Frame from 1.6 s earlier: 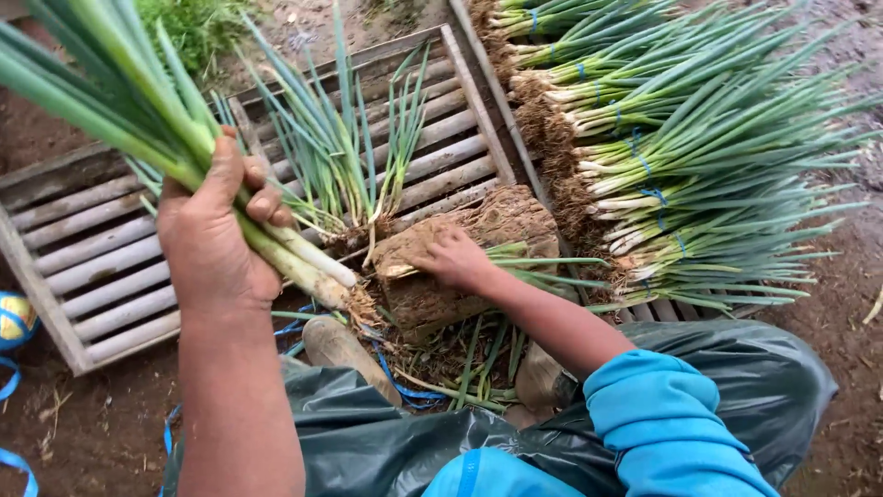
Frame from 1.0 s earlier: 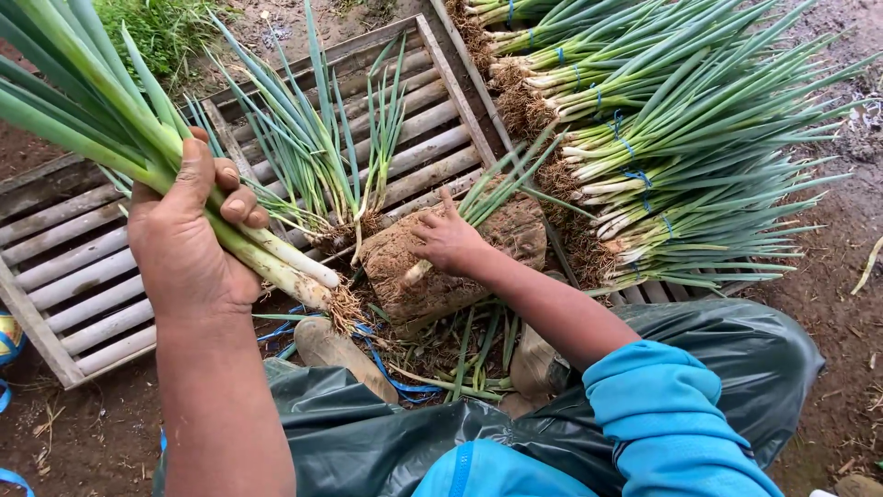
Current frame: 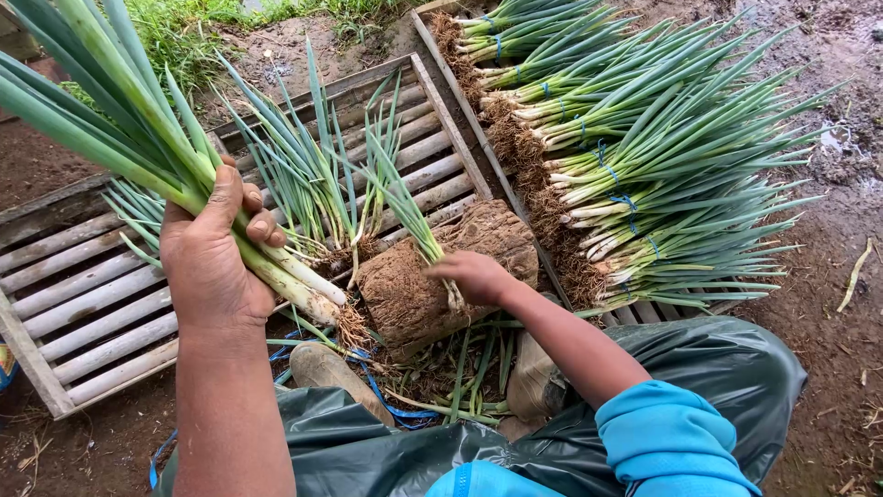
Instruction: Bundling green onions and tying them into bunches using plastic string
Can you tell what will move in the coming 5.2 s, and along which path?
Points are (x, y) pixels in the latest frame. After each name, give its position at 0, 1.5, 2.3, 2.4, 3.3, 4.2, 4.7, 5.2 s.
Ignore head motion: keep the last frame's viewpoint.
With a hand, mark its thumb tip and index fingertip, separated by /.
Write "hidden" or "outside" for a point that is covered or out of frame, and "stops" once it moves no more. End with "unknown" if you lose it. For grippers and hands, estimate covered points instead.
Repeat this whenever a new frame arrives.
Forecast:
large bunch of green onions: (172, 166) (315, 149) (328, 159) (323, 161) (355, 163) (312, 165) stops
small green onion clump: (411, 221) (451, 141) hidden hidden hidden hidden hidden hidden
left hand: (232, 169)/(225, 163) (359, 178)/(375, 181) (408, 188)/(387, 187) (401, 185)/(378, 183) (405, 191)/(399, 187) (382, 191)/(365, 164) (377, 175)/(368, 172) (381, 189)/(383, 182)
right hand: (461, 272)/(421, 275) (453, 246)/(438, 220) (435, 242)/(426, 234) (431, 250)/(428, 233) (432, 232)/(435, 221) (423, 290)/(411, 244) (419, 293)/(414, 221) (421, 293)/(418, 221)

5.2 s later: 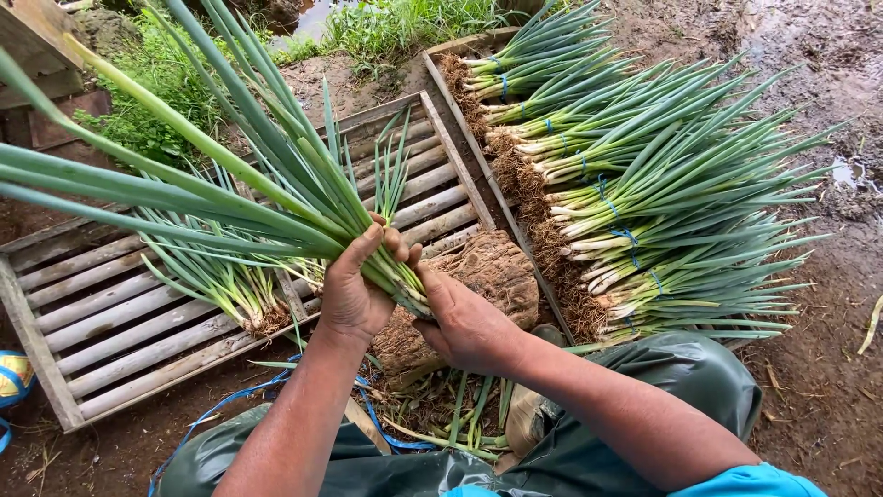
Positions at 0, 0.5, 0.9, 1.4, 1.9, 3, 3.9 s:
large bunch of green onions: (315, 210) (329, 186) (330, 200) (305, 203) (301, 205) (200, 218) (176, 230)
left hand: (378, 226)/(381, 219) (369, 227)/(388, 201) (400, 236)/(381, 220) (377, 223)/(367, 220) (358, 221)/(360, 202) (270, 208)/(257, 203) (238, 206)/(242, 224)
right hand: (413, 326)/(412, 257) (425, 334)/(408, 298) (426, 332)/(418, 311) (441, 278)/(416, 262) (409, 317)/(403, 263) (436, 287)/(422, 283) (412, 304)/(410, 256)

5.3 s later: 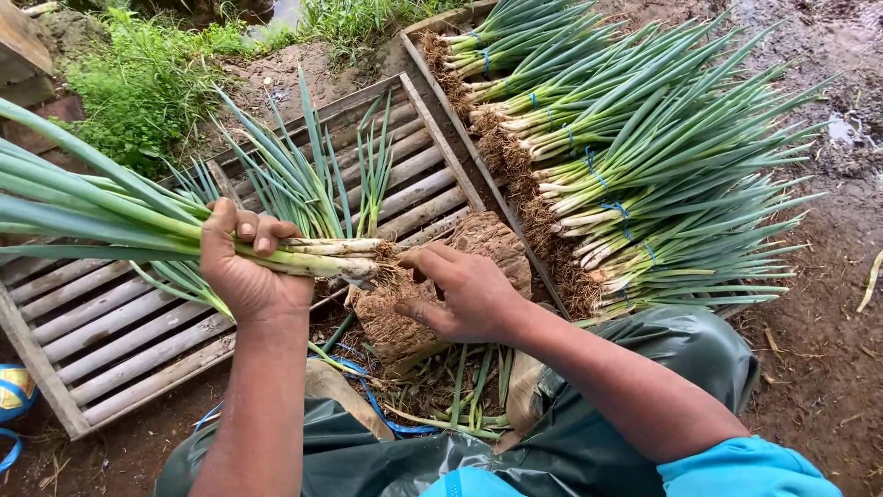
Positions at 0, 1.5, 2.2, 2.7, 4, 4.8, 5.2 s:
large bunch of green onions: (166, 225) (204, 215) (190, 217) (190, 211) (214, 201) (200, 211) (92, 248)
left hand: (225, 204)/(216, 206) (271, 200)/(259, 197) (247, 203)/(243, 199) (252, 197)/(247, 200) (282, 200)/(269, 205) (275, 201)/(260, 208) (148, 205)/(145, 214)
right hand: (400, 301)/(400, 266) (430, 274)/(424, 269) (420, 285)/(431, 285) (431, 284)/(419, 288) (431, 273)/(444, 277) (421, 291)/(428, 294) (445, 324)/(445, 309)

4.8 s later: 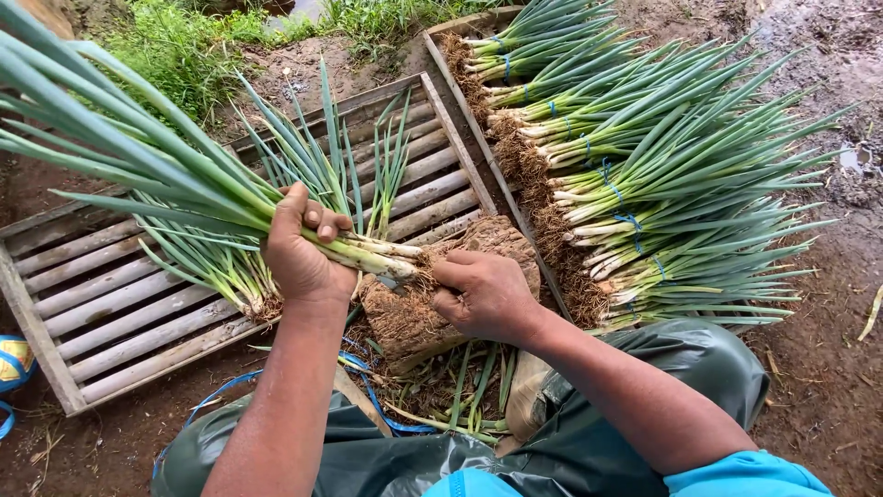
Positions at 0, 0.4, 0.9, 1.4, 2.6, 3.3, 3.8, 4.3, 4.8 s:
large bunch of green onions: (228, 193) (121, 222) (5, 256) outside (259, 189) (288, 180) (267, 182) (236, 190) (234, 195)
green onion clump: hidden hidden (287, 200) (293, 193) (427, 152) hidden hidden hidden hidden
left hand: (301, 189)/(285, 194) (179, 183)/(175, 192) (71, 237)/(68, 250) outside/(7, 248) (344, 232)/(343, 206) (366, 221)/(358, 201) (361, 205)/(331, 189) (333, 199)/(308, 198) (328, 196)/(300, 200)
right hand: (439, 288)/(445, 292) (457, 323)/(458, 309) (383, 285)/(392, 288) (318, 287)/(328, 261) (466, 259)/(433, 227) (439, 289)/(409, 247) (434, 269)/(418, 241) (424, 286)/(415, 269) (428, 287)/(429, 273)

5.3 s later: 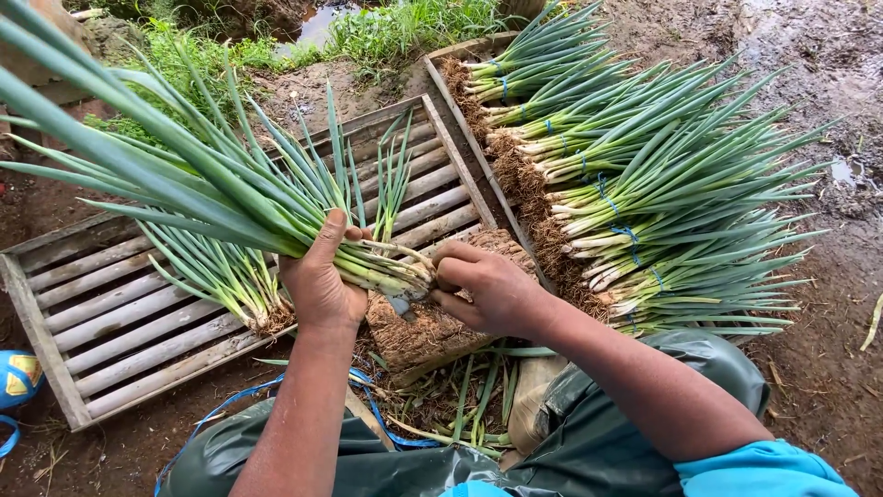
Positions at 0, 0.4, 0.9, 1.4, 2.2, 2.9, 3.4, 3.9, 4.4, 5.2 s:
large bunch of green onions: (255, 207) (252, 208) (272, 202) (267, 208) (272, 219) (270, 220) (272, 225) (268, 220) (280, 219) (65, 232)
left hand: (344, 212)/(314, 212) (335, 218)/(312, 209) (351, 223)/(332, 202) (350, 221)/(329, 217) (343, 226)/(343, 220) (356, 224)/(334, 210) (351, 224)/(366, 231) (349, 220)/(338, 228) (360, 225)/(349, 222) (156, 230)/(141, 237)
right hand: (433, 294)/(445, 291) (426, 290)/(414, 244) (426, 279)/(420, 245) (406, 313)/(395, 260) (407, 317)/(389, 243) (404, 307)/(389, 251) (417, 303)/(391, 269) (432, 260)/(424, 201) (429, 271)/(394, 243) (355, 281)/(352, 277)

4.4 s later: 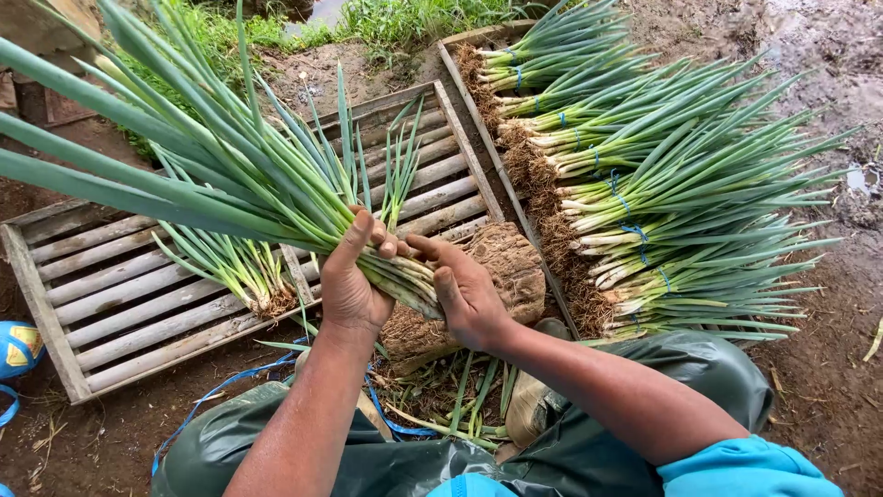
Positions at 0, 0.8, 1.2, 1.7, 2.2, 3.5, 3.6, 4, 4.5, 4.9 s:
large bunch of green onions: (290, 204) (69, 207) (66, 219) (79, 218) (83, 220) (223, 174) (256, 177) (338, 194) (321, 190) (323, 191)
long green onion: hidden (355, 202) (355, 202) (355, 202) (358, 211) (399, 124) (412, 143) hidden hidden hidden
thin green onion sprig: (400, 168) (400, 168) (389, 178) (388, 182) (401, 192) stops
left hand: (371, 213)/(359, 210) (163, 210)/(147, 216) (154, 213)/(138, 215) (162, 214)/(146, 217) (168, 214)/(151, 217) (310, 197)/(300, 208) (325, 198)/(320, 209) (371, 229)/(375, 204) (411, 229)/(379, 229) (400, 222)/(365, 214)
right hand: (441, 265)/(405, 234) (360, 270)/(358, 265) (352, 258)/(376, 246) (371, 259)/(373, 242) (358, 264)/(380, 270) (392, 202)/(407, 169) (408, 232)/(419, 192) (419, 299)/(421, 264) (389, 292)/(391, 271) (411, 274)/(406, 251)

